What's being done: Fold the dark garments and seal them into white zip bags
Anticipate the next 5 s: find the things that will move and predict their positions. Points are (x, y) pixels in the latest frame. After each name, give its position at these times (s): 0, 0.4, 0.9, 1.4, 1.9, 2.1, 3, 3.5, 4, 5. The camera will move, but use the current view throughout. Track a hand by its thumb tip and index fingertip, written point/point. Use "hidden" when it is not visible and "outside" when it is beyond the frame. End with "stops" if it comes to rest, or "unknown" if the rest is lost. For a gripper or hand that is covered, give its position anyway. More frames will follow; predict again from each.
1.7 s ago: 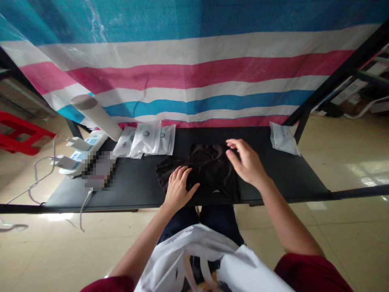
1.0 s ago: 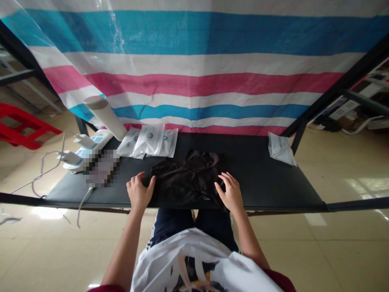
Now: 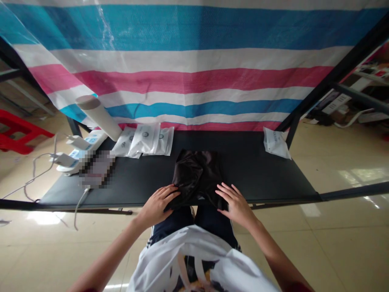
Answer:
dark satin garment: (196, 178) (196, 177) (200, 167) (199, 169) (199, 176) (201, 179) (194, 176) (204, 177) (201, 176) (211, 178)
white zip bag: hidden (203, 191) (203, 191) (203, 191) (203, 191) (203, 191) (203, 191) (203, 191) (203, 191) (191, 170)
left hand: (172, 208)/(182, 194) (170, 198)/(177, 194) (179, 167)/(176, 163) (182, 169)/(181, 165) (173, 177)/(178, 175) (178, 189)/(182, 180) (182, 175)/(167, 175) (187, 178)/(192, 169) (197, 174)/(186, 171) (199, 183)/(199, 180)
right hand: (222, 207)/(214, 192) (221, 190)/(218, 190) (217, 166)/(222, 161) (216, 167)/(217, 161) (224, 174)/(221, 178) (227, 178)/(223, 182) (215, 179)/(215, 180) (215, 180)/(215, 179) (215, 180)/(213, 179) (215, 181)/(214, 168)

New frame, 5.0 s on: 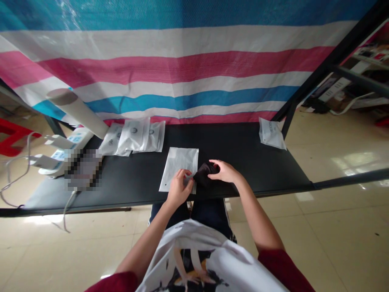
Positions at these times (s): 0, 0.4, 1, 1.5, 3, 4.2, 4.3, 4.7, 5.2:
dark satin garment: (205, 174) (201, 174) (202, 172) (199, 174) hidden (187, 168) (188, 167) (187, 166) hidden
white zip bag: (179, 168) (175, 166) (178, 166) (178, 166) (188, 169) (184, 169) (185, 168) (186, 165) (170, 171)
left hand: (192, 179)/(192, 176) (196, 178)/(192, 174) (194, 177)/(191, 182) (191, 179)/(190, 180) (203, 176)/(202, 179) (193, 142)/(192, 144) (194, 141)/(193, 143) (188, 165)/(186, 157) (159, 182)/(157, 175)
right hand: (209, 176)/(208, 162) (206, 175)/(206, 166) (202, 169)/(206, 169) (200, 178)/(201, 166) unknown

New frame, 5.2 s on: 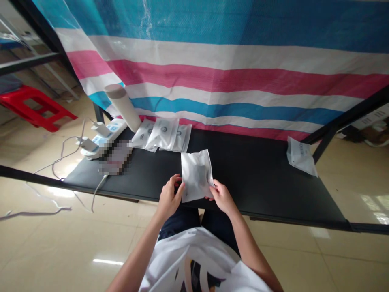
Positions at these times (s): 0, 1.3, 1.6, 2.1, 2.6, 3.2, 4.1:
white zip bag: (196, 175) (154, 126) stops
white zip bag: (301, 156) (301, 156) (301, 156) (301, 156) (284, 155) (206, 184) (207, 188)
left hand: (183, 183)/(180, 175) (158, 126)/(164, 133) (160, 133)/(162, 141) (185, 172)/(179, 179) (185, 175)/(181, 182) (197, 159)/(194, 154) (218, 161)/(219, 162)
right hand: (208, 186)/(206, 186) (211, 193)/(207, 193) (246, 182)/(244, 179) (303, 169)/(295, 165) (274, 162)/(274, 161) (199, 212)/(193, 214) (221, 162)/(220, 165)

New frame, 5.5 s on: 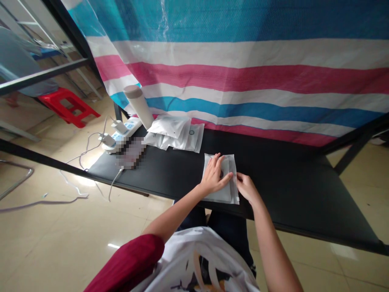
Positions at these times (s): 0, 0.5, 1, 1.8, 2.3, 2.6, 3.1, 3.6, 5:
white zip bag: (221, 178) (225, 179) (227, 180) (231, 191) (231, 191) (231, 191) (231, 191) hidden hidden
dark satin garment: hidden (238, 174) (252, 180) (225, 178) (227, 176) (227, 169) (225, 165) (226, 174) (218, 183)
left hand: (233, 174)/(226, 157) (233, 173)/(228, 158) (232, 170)/(230, 164) (202, 163)/(198, 161) (207, 163)/(209, 163) (212, 165)/(211, 161) (211, 165)/(210, 163) (230, 180)/(223, 166) (206, 181)/(201, 164)
right hand: (231, 177)/(228, 176) (230, 176)/(230, 175) (258, 177)/(253, 177) (256, 180)/(255, 184) (260, 175)/(256, 181) (252, 176)/(253, 168) (246, 173)/(247, 172) (243, 173)/(241, 171) (240, 188)/(245, 176)

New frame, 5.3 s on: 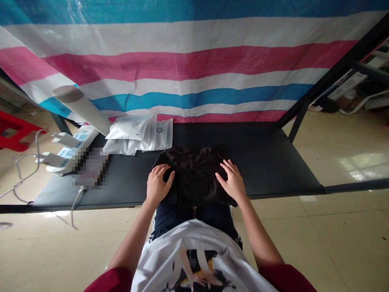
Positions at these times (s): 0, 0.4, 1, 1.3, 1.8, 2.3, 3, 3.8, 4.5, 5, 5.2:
left hand: (173, 173)/(171, 168) (141, 167)/(141, 168) (146, 168)/(138, 161) (147, 168)/(137, 160) (142, 170)/(144, 171) (171, 164)/(169, 166) (176, 208)/(186, 194) (179, 171)/(173, 166) (179, 175)/(177, 174) (178, 175)/(179, 171) (179, 175)/(179, 171)
right hand: (218, 174)/(219, 164) (236, 166)/(234, 164) (273, 162)/(281, 156) (298, 163)/(309, 168) (297, 165)/(310, 166) (281, 170)/(294, 168) (223, 213)/(217, 188) (221, 168)/(226, 159) (221, 170)/(222, 169) (220, 169)/(220, 153) (218, 168)/(218, 155)

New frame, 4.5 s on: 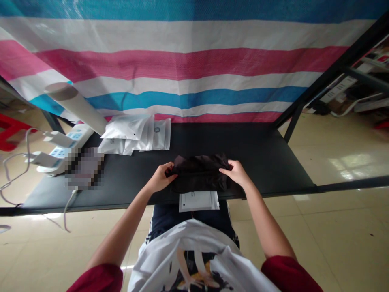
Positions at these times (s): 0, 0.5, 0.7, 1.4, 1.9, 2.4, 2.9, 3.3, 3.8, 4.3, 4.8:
white zip bag: (199, 200) (199, 200) (199, 200) (199, 200) (199, 200) (199, 200) (199, 200) (199, 200) (199, 200) (199, 200) (192, 180)
dark satin garment: (199, 173) (197, 171) (196, 171) (196, 177) (195, 179) (195, 177) (201, 182) (195, 181) (195, 171) (193, 166) (194, 158)
left hand: (177, 175)/(175, 174) (176, 175)/(177, 171) (177, 175)/(177, 171) (166, 179)/(170, 183) (180, 186)/(169, 188) (180, 181)/(171, 175) (198, 221)/(199, 201) (187, 211)/(199, 208) (194, 174)/(189, 167) (190, 166)/(187, 164) (205, 189)/(204, 182)
right hand: (219, 170)/(220, 169) (218, 169)/(218, 154) (216, 168)/(216, 155) (224, 172)/(222, 178) (219, 177)/(221, 179) (219, 173)/(221, 170) (203, 152)/(203, 144) (190, 159)/(188, 153) (200, 151)/(198, 145) (197, 183)/(191, 176) (193, 157)/(199, 149)

